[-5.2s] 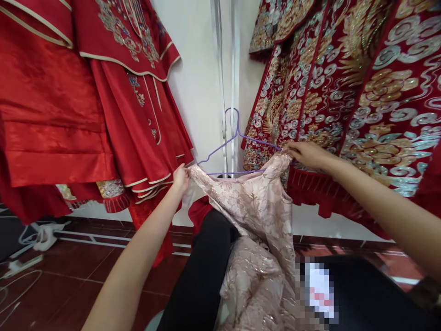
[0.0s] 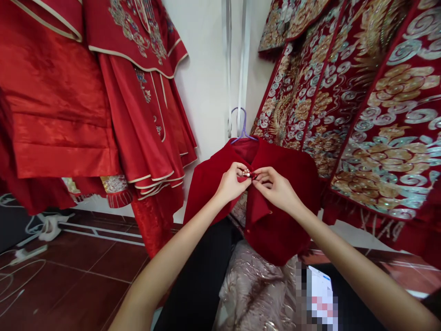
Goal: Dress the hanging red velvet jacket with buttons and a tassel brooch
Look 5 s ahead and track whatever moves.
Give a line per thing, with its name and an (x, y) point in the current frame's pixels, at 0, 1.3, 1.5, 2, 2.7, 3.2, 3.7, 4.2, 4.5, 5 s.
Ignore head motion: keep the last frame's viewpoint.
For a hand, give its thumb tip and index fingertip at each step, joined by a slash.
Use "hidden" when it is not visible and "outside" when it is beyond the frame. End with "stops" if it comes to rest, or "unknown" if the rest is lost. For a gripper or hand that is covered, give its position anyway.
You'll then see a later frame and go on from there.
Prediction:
left hand: (251, 180)/(249, 172) (243, 182)/(242, 178) (244, 183)/(244, 178) (247, 180)/(247, 178) (247, 180)/(247, 180) (250, 181)/(251, 179) (229, 182)/(246, 180) (224, 199)/(219, 193) (224, 199)/(220, 195) (224, 196)/(223, 192)
right hand: (255, 183)/(255, 175) (253, 182)/(251, 178) (254, 180)/(251, 177) (253, 177)/(252, 173) (250, 178)/(253, 171) (252, 181)/(256, 169) (258, 203)/(264, 196) (241, 212)/(248, 201) (238, 214)/(245, 208) (229, 199)/(228, 193)

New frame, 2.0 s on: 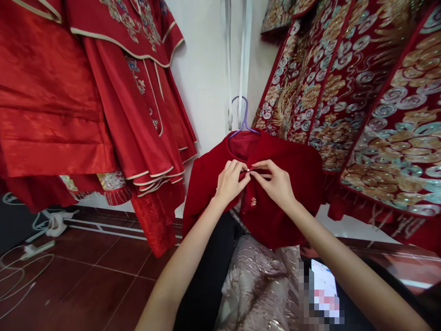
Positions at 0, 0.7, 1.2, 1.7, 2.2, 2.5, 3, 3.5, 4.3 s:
left hand: (249, 174)/(249, 172) (249, 174)/(248, 175) (252, 175)/(253, 173) (229, 176)/(247, 174) (225, 194)/(219, 188) (224, 194)/(221, 190) (224, 191)/(223, 187) stops
right hand: (254, 172)/(253, 167) (252, 172)/(255, 165) (253, 176)/(258, 163) (261, 199)/(266, 191) (242, 208)/(249, 197) (239, 210)/(246, 204) (230, 194)/(229, 188) (229, 190)/(226, 187) (229, 188)/(225, 184)

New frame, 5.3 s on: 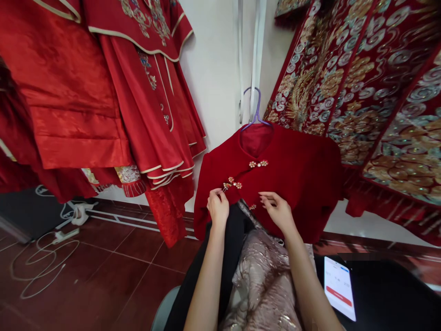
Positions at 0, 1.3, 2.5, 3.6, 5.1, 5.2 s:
left hand: (221, 195)/(221, 192) (236, 207)/(238, 205) (237, 205)/(238, 203) (236, 206)/(236, 203) (236, 182)/(237, 182) (236, 183)/(236, 182)
right hand: (262, 200)/(260, 197) (243, 203)/(243, 201) (242, 203)/(238, 199) (250, 203)/(248, 200) (259, 204)/(264, 202) (258, 205)/(262, 203)

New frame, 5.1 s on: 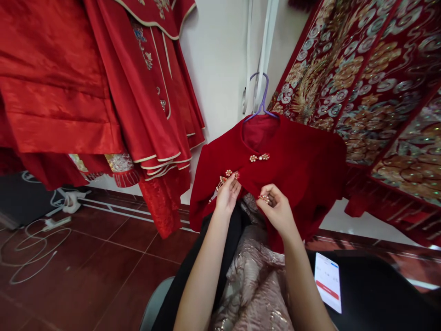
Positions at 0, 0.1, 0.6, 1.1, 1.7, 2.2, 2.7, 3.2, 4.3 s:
pink brocade sleeveless dress: (258, 265) (258, 265) (258, 265) (258, 265) (258, 265) (258, 265) (258, 265) (258, 265) (275, 232)
red velvet jacket with buttons and tassel brooch: (266, 176) (266, 176) (265, 176) (269, 176) (272, 177) (273, 179) (268, 178) (271, 154) (212, 195)
left hand: (234, 176)/(235, 175) (234, 176)/(234, 176) (236, 175)/(237, 175) (252, 168)/(254, 165) (263, 161)/(263, 161) (261, 156)/(260, 157) (255, 161)/(243, 152) (252, 157)/(227, 148) (223, 139)/(219, 145)
right hand: (257, 199)/(262, 198) (256, 200)/(261, 198) (255, 203)/(258, 201) (271, 192)/(286, 204) (316, 194)/(315, 209) (304, 193)/(304, 206) (251, 153)/(269, 148) (278, 161)/(296, 146) (313, 128)/(316, 135)

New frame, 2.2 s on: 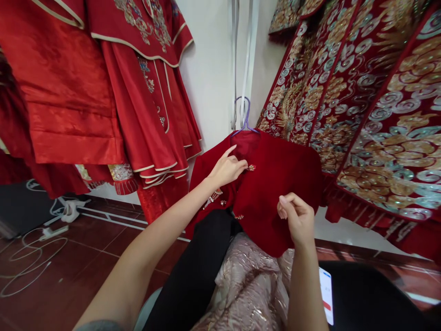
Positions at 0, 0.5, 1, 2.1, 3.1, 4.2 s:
pink brocade sleeveless dress: (253, 269) (253, 269) (253, 269) (256, 234) (259, 244) (263, 237)
red velvet jacket with buttons and tassel brooch: (258, 187) (254, 186) (256, 165) (204, 202) stops
left hand: (246, 167)/(245, 167) (242, 171)/(233, 163) (239, 167)/(219, 159) (215, 151)/(212, 157) (193, 184)/(198, 181) (212, 164)/(216, 168)
right hand: (281, 199)/(282, 211) (237, 164)/(256, 160) (261, 171)/(278, 158) (291, 142)/(296, 148) (302, 185)/(298, 186) (320, 165)/(316, 162)

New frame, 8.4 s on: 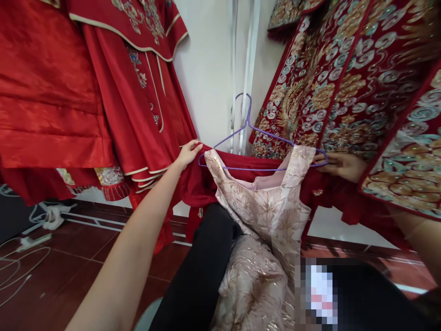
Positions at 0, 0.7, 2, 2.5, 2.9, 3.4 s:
red velvet jacket with buttons and tassel brooch: (249, 167) (252, 160) (260, 188) stops
left hand: (204, 145)/(203, 146) (218, 157)/(214, 153) (241, 177)/(243, 170) (240, 177)/(240, 173) (243, 179)/(244, 175) (245, 177)/(247, 175)
right hand: (315, 161)/(318, 160) (312, 174)/(315, 161) (253, 176)/(250, 173) stops

